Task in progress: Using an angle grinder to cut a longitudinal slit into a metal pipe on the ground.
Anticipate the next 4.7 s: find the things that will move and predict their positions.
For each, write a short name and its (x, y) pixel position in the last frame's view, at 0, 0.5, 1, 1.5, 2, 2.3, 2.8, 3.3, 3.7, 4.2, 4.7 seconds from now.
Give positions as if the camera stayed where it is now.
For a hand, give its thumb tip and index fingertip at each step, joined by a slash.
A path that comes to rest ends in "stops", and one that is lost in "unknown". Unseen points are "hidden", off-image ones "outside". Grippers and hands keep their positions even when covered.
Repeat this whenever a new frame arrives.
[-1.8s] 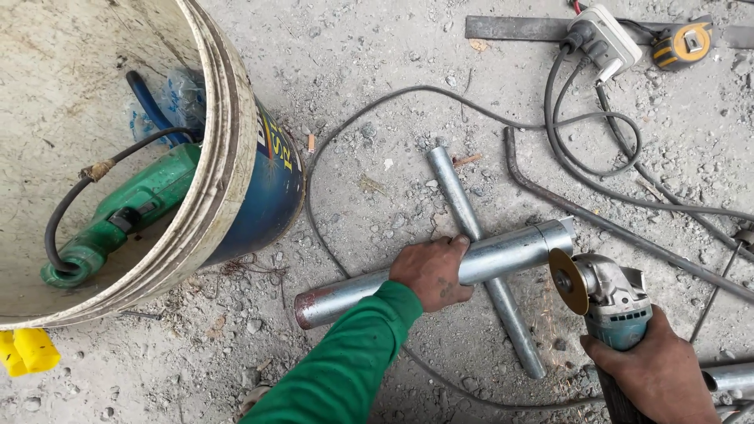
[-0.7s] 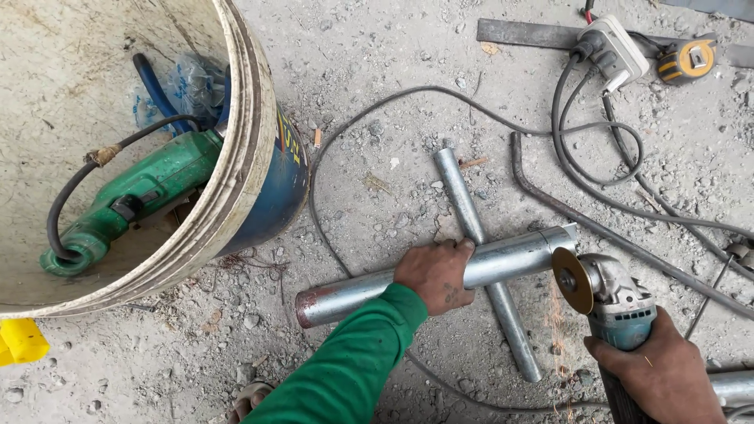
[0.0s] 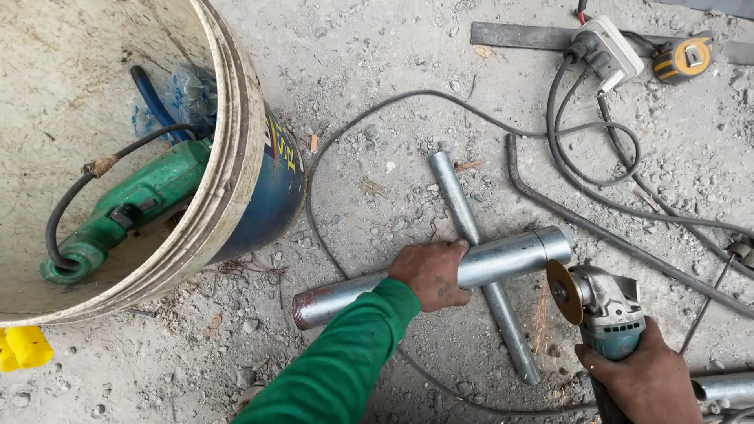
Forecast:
teal angle grinder: (611, 331) (611, 326) (612, 318) (611, 314) (609, 316) (609, 306) (607, 315) (638, 365) (623, 364) (610, 356) (602, 329)
thick galvanized pipe with notched end: (434, 277) (432, 275) (432, 273) (430, 270) (429, 269) (428, 268) (429, 267) (427, 260) (431, 270) (428, 284) (427, 280)
left hand: (467, 298)/(461, 257) (465, 298)/(459, 262) (468, 297)/(461, 260) (468, 292)/(463, 258) (469, 288)/(462, 239) (467, 289)/(462, 256) (466, 285)/(460, 235) (488, 275)/(455, 218) (465, 296)/(449, 246) (456, 307)/(450, 263) (456, 306)/(455, 255)
right hand: (580, 352)/(622, 336) (578, 346)/(623, 332) (578, 340)/(627, 323) (579, 339)/(625, 323) (578, 341)/(626, 323) (578, 333)/(624, 317) (580, 343)/(617, 325) (602, 385)/(626, 372) (594, 387)/(651, 367) (581, 379)/(609, 374) (572, 356)/(604, 345)

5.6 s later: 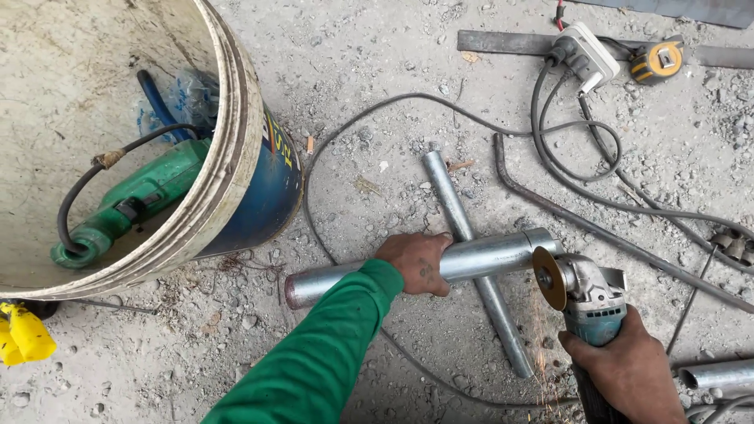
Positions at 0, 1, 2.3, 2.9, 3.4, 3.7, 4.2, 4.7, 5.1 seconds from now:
teal angle grinder: (594, 316) (598, 306) (593, 311) (595, 306) (593, 314) (592, 313) (616, 357) (601, 345) (586, 314)
thick galvanized pipe with notched end: (422, 267) (419, 268) (417, 264) (418, 262) (418, 260) (420, 259) (424, 243) (422, 257) (415, 258)
left hand: (448, 296)/(450, 246) (449, 297)/(451, 249) (444, 287)/(448, 253) (446, 282)/(447, 252) (446, 281)/(448, 239) (447, 281)/(445, 251) (454, 241)/(443, 221) (468, 277)/(438, 238) (465, 279)/(437, 239)
right hand: (562, 340)/(601, 329) (563, 329)/(605, 319) (560, 332)/(600, 323) (558, 327)/(600, 322) (558, 335)/(600, 326) (557, 335)/(602, 322) (580, 370)/(611, 360) (572, 362)/(613, 346) (560, 338)/(586, 332)

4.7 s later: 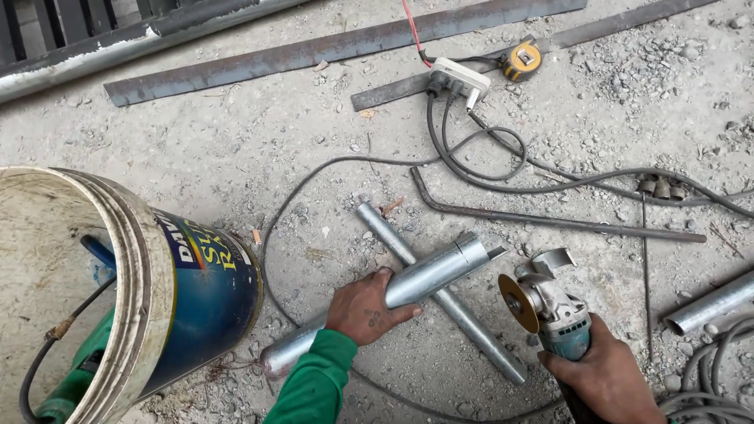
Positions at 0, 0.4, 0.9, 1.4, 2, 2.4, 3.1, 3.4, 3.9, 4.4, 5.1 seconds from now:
teal angle grinder: (564, 330) (541, 305) (538, 299) (540, 305) (540, 313) (537, 311) (538, 310) (534, 304) (539, 311) stops
right hand: (542, 357)/(579, 327) (526, 336)/(548, 322) (521, 328)/(555, 309) (518, 334)/(553, 308) (516, 342)/(545, 320) (514, 340)/(545, 317) (517, 339)/(552, 313) (513, 332)/(550, 307) (518, 339)/(552, 318) (515, 335)/(552, 309) (516, 334)/(554, 306)

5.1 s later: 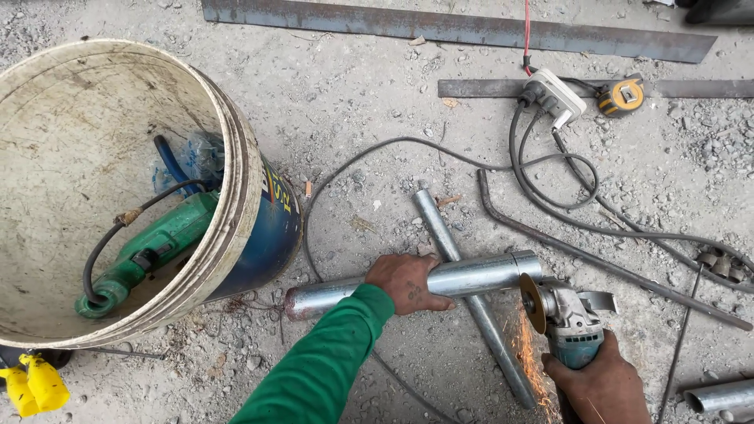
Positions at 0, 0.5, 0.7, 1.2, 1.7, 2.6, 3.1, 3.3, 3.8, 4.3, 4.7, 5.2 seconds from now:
teal angle grinder: (575, 339) (576, 341) (575, 340) (631, 394) (612, 389) (619, 406) (619, 408) (620, 408) (610, 397) (611, 391) (655, 397) outside
thick galvanized pipe with notched end: (413, 285) (414, 285) (414, 282) (419, 265) (420, 259) (427, 346) (424, 343) (424, 331) (410, 306) (399, 288) (449, 267) (409, 258)
left hand: (452, 309)/(433, 277) (453, 308)/(436, 272) (453, 307)/(437, 271) (450, 266)/(429, 242) (449, 257)/(419, 224) (472, 373)/(459, 324) (467, 368)/(461, 320) (464, 357)/(460, 319) (464, 310)/(438, 271) (435, 303)/(441, 258) (470, 292)/(483, 249) (370, 270)/(380, 239)
right hand: (544, 358)/(587, 343) (548, 361)/(588, 352) (548, 362)/(584, 350) (590, 406)/(620, 396) (578, 407)/(600, 394) (585, 418)/(607, 405) outside/(606, 408) outside/(610, 407) (578, 416)/(602, 402) (579, 405)/(601, 386) (614, 396)/(659, 379) unknown

